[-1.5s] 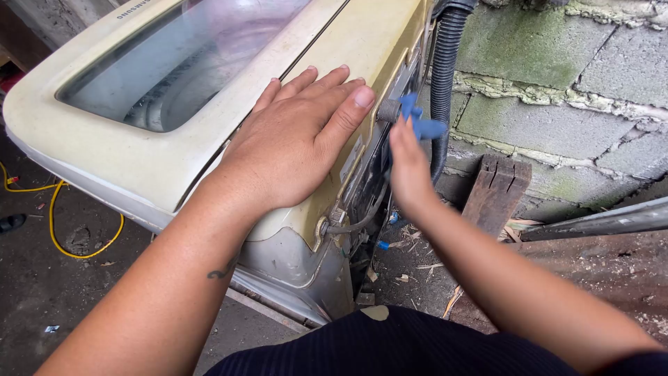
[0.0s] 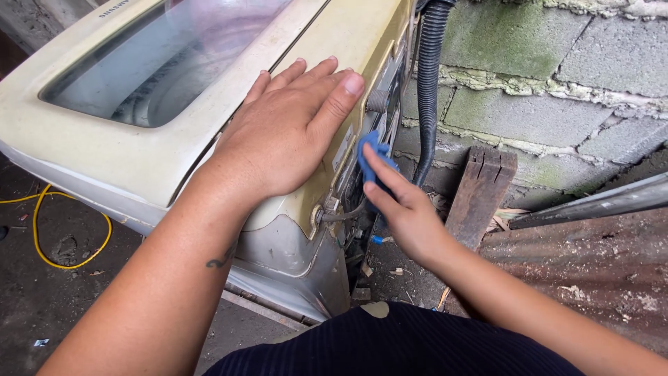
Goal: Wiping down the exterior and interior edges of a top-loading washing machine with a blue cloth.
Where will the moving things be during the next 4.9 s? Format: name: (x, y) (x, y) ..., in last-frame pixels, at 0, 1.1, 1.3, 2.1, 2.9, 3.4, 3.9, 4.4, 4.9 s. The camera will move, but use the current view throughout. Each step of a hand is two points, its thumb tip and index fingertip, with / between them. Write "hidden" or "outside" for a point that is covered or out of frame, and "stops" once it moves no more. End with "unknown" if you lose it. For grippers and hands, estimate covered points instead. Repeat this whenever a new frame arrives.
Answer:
blue cloth: (374, 159) (327, 160) (344, 167) (392, 43) (362, 86) (384, 65) (337, 56) (389, 85) (420, 91)
left hand: (351, 86)/(346, 73) outside/(209, 16) outside/(229, 15) (303, 70)/(311, 83) (301, 67)/(278, 29) (307, 66)/(282, 31) (317, 78)/(291, 60) (314, 83)/(280, 67) (315, 82)/(263, 68)
right hand: (373, 179)/(371, 142) (310, 77)/(292, 61) (289, 84)/(287, 63) outside (316, 37)/(302, 23) (330, 24)/(315, 14) (393, 52)/(379, 72) (422, 57)/(435, 63) (509, 25)/(493, 33)

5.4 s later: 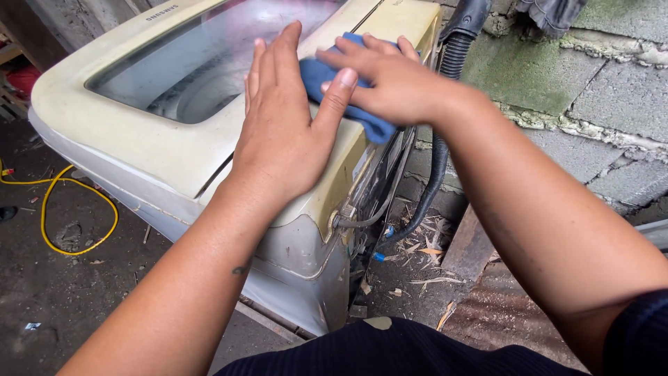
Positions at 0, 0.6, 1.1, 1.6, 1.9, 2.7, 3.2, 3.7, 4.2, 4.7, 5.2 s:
blue cloth: (344, 89) (374, 29) (366, 59) (412, 100) (396, 139) (420, 95) (421, 88) (416, 103) (397, 150) (395, 153) (393, 153)
left hand: (350, 80)/(287, 23) (339, 63)/(299, 26) (367, 86)/(318, 29) (387, 135)/(361, 68) (400, 146)/(380, 67) (402, 123)/(382, 71) stops
right hand: (333, 95)/(325, 53) (362, 19)/(371, 5) (355, 60)/(352, 33) (407, 107)/(411, 79) (388, 141)/(401, 113) (414, 98)/(411, 80) (414, 92)/(414, 75) (410, 107)/(407, 89) (390, 150)/(392, 125) (386, 154)/(392, 127) (389, 151)/(385, 139)

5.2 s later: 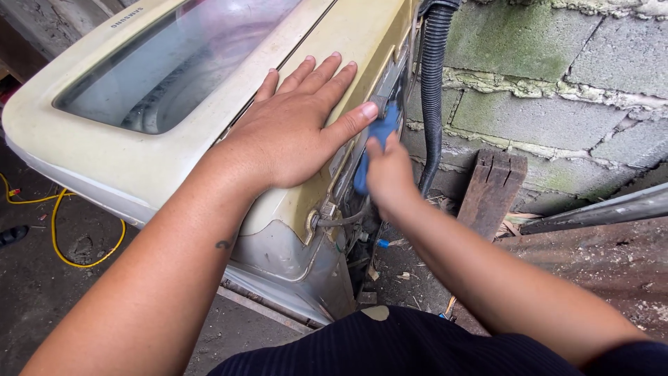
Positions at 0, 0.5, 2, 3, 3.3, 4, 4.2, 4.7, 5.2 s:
blue cloth: (376, 141) (390, 162) (403, 146) (315, 200) (296, 267) (294, 237) (304, 252) (308, 234) (281, 229)
left hand: (371, 113)/(348, 62) (373, 111)/(351, 62) (370, 106)/(347, 61) (333, 209)/(297, 145) (335, 275)/(247, 257) (339, 238)/(251, 235) (339, 259)/(272, 247) (301, 261)/(317, 226) (308, 274)/(323, 236)
right hand: (371, 140)/(367, 127) (393, 151)/(381, 142) (419, 126)/(399, 122) (392, 32)/(363, 60) (308, 152)/(287, 136) (321, 139)/(297, 130) (314, 129)/(282, 124) (311, 111)/(315, 111) (284, 142)/(273, 124)

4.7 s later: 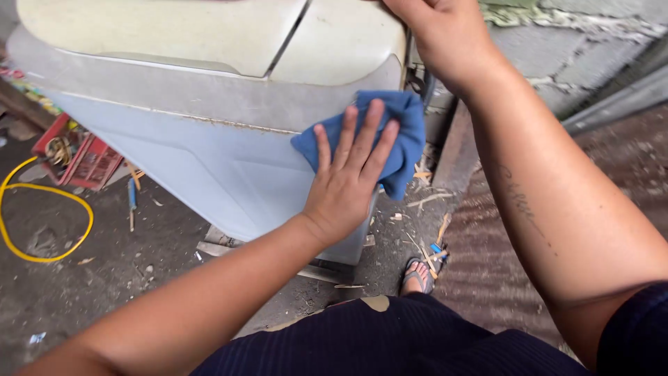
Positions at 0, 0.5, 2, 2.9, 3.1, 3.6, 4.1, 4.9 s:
blue cloth: (376, 138) (345, 140) (366, 168) (371, 185) (366, 195) (369, 203) (370, 182) (369, 181)
left hand: (366, 170)/(391, 123) (377, 180)/(388, 141) (399, 216)/(409, 198) (378, 123)/(339, 56) (377, 126)/(339, 57) (373, 121)/(338, 56) stops
right hand: outside (377, 18)/(360, 3) (392, 168)/(384, 156) (377, 181)/(379, 145) (377, 180)/(381, 142) (379, 191)/(380, 159) (383, 177)/(380, 150) (385, 173)/(380, 149)

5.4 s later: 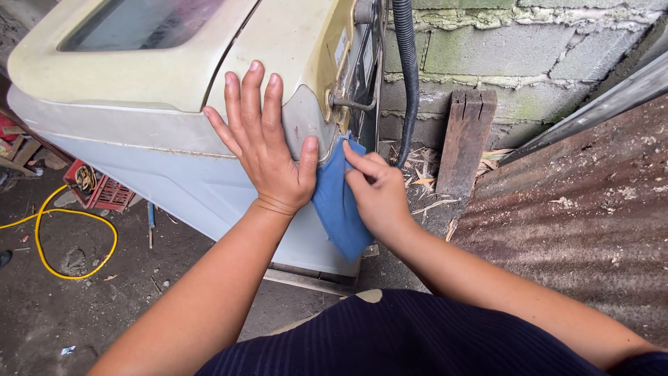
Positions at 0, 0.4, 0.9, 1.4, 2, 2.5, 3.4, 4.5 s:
blue cloth: (339, 198) (339, 200) (338, 217) (337, 198) (345, 207) (346, 204) (348, 204) (341, 195)
right hand: (347, 173)/(342, 148) (346, 174)/(340, 147) (351, 184)/(346, 167) (340, 174)/(343, 156) (345, 176)/(346, 156) (348, 179)/(348, 167) (348, 167)/(347, 149) (348, 176)/(348, 159)

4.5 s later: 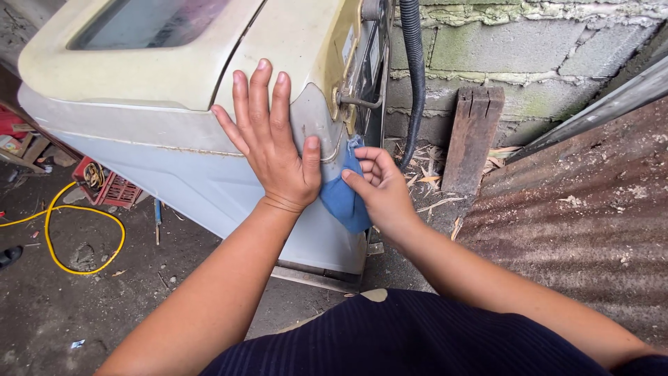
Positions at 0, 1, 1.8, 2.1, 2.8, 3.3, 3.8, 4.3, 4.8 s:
blue cloth: (344, 194) (349, 236) (350, 219) (354, 241) (410, 218) (361, 217) (357, 223) (365, 218) (359, 205)
right hand: (351, 175)/(351, 158) (353, 215)/(356, 200) (354, 206)/(352, 191) (354, 214)/(352, 198) (428, 192)/(400, 188) (365, 190)/(357, 177) (358, 203)/(355, 178) (367, 202)/(366, 187) (361, 183)/(359, 170)

